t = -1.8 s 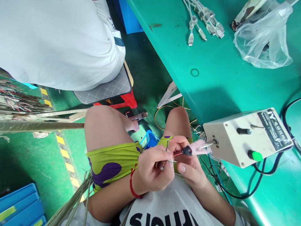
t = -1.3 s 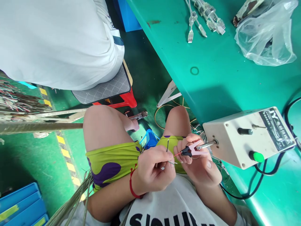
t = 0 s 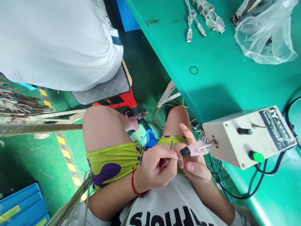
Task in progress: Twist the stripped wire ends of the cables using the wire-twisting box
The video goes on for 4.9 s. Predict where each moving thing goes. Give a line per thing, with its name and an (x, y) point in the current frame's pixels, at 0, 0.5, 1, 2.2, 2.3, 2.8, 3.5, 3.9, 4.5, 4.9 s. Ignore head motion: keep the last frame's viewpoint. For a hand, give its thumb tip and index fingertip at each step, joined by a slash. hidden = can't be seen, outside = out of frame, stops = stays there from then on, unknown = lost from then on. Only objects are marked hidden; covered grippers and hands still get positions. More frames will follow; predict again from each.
grey cable with stripped wire ends: (171, 157) (166, 156) (166, 159) (171, 157) (171, 157) (172, 157) (171, 157) (165, 170) (186, 193) (188, 196)
left hand: (176, 158)/(176, 158) (170, 158)/(170, 158) (169, 158)/(172, 159) (173, 155)/(176, 157) (174, 156)/(177, 158) (175, 157)/(178, 159) (176, 160)/(176, 161) (169, 171)/(174, 173) (191, 205)/(198, 206) (194, 212)/(193, 208)
right hand: (186, 163)/(181, 126) (185, 156)/(180, 126) (202, 158)/(186, 134) (210, 149)/(189, 137) (210, 149)/(188, 136) (199, 156)/(183, 129) (189, 146)/(175, 138) (190, 150)/(185, 153) (194, 190)/(191, 189) (198, 193)/(193, 193)

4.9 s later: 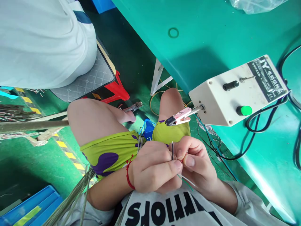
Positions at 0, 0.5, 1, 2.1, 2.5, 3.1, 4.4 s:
grey cable with stripped wire ends: (175, 163) (175, 159) (173, 158) (156, 138) (156, 128) (158, 129) (154, 135)
left hand: (182, 176)/(180, 172) (178, 171)/(183, 169) (174, 160)/(177, 162) (159, 138)/(159, 136) (159, 129)/(158, 127) (163, 129)/(161, 127) (156, 138)/(156, 134)
right hand: (183, 158)/(180, 159) (181, 152)/(180, 156) (179, 164)/(176, 157) (191, 116)/(168, 124) (192, 110)/(171, 111) (192, 112)/(172, 113) (194, 115)/(172, 107)

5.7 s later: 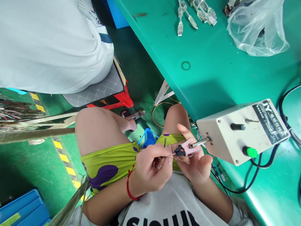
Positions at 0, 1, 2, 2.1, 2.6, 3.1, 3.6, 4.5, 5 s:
grey cable with stripped wire ends: (167, 156) (178, 196) (171, 185) (168, 177) (164, 160) (166, 155) (169, 153) (165, 154) (161, 157)
left hand: (171, 157)/(170, 156) (180, 203)/(188, 205) (176, 191)/(178, 192) (174, 181)/(174, 183) (169, 164)/(168, 163) (172, 161)/(171, 160) (173, 158)/(172, 158) (168, 161)/(169, 159) (163, 163)/(165, 162)
right hand: (207, 153)/(177, 128) (186, 195)/(184, 194) (194, 160)/(184, 175) (196, 155)/(185, 175) (200, 150)/(184, 137) (203, 148)/(186, 141) (202, 147)/(185, 140) (185, 156)/(175, 151) (193, 154)/(183, 137)

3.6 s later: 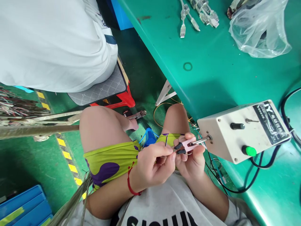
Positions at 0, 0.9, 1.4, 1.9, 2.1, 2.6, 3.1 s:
grey cable with stripped wire ends: (169, 151) (166, 151) (161, 153) (164, 152) (166, 152) stops
left hand: (174, 155)/(172, 155) (169, 157)/(170, 156) (164, 159)/(165, 158) (167, 158)/(168, 156) (168, 158)/(169, 154) (170, 156)/(170, 153) (171, 156)/(171, 154)
right hand: (202, 144)/(185, 138) (185, 154)/(175, 149) (193, 152)/(184, 135) (203, 147)/(184, 134) (201, 148)/(182, 134) (201, 144)/(183, 138) (200, 143)/(185, 137)

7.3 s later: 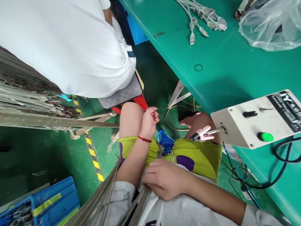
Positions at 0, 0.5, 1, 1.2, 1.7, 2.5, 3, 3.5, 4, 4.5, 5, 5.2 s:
grey cable with stripped wire ends: hidden hidden (163, 132) (168, 123) (199, 151) (202, 158) (199, 156) (198, 154) (195, 157) (196, 151) (195, 153) (194, 159)
left hand: (157, 109)/(156, 110) (164, 115)/(161, 121) (175, 122)/(172, 116) (174, 119)/(172, 123) (203, 152)/(194, 156) (202, 158)/(196, 166) (201, 157)/(194, 160) (200, 155)/(195, 160) (196, 156)/(192, 161) (196, 152)/(192, 152) (195, 156)/(194, 153) (195, 161)/(193, 159)
right hand: (146, 185)/(144, 185) (155, 156)/(150, 154) (149, 158)/(146, 155) (155, 156)/(148, 152) (204, 159)/(208, 155) (205, 160)/(207, 163) (197, 157)/(196, 152) (201, 153)/(195, 153) (199, 157)/(195, 154) (197, 152)/(197, 151) (199, 157)/(201, 159) (202, 161)/(203, 165)

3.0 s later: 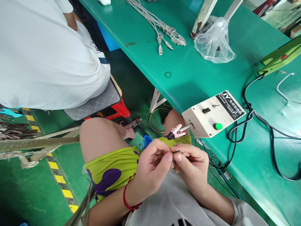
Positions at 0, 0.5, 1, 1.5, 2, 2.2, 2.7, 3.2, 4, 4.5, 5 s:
left hand: (174, 153)/(171, 158) (174, 152)/(172, 157) (171, 153)/(170, 159) (171, 150)/(169, 151) (171, 154)/(170, 151) (171, 158)/(171, 156) (163, 158)/(164, 156) (172, 156)/(172, 156) (175, 158)/(173, 158) (172, 153)/(170, 154) (169, 152)/(168, 153)
right hand: (172, 154)/(171, 149) (176, 149)/(171, 151) (174, 153)/(171, 152) (172, 149)/(173, 149) (174, 153)/(176, 155) (177, 157)/(178, 160) (175, 160)/(173, 153) (177, 149)/(174, 153) (182, 155)/(177, 158) (183, 158)/(174, 152) (173, 151)/(172, 149)

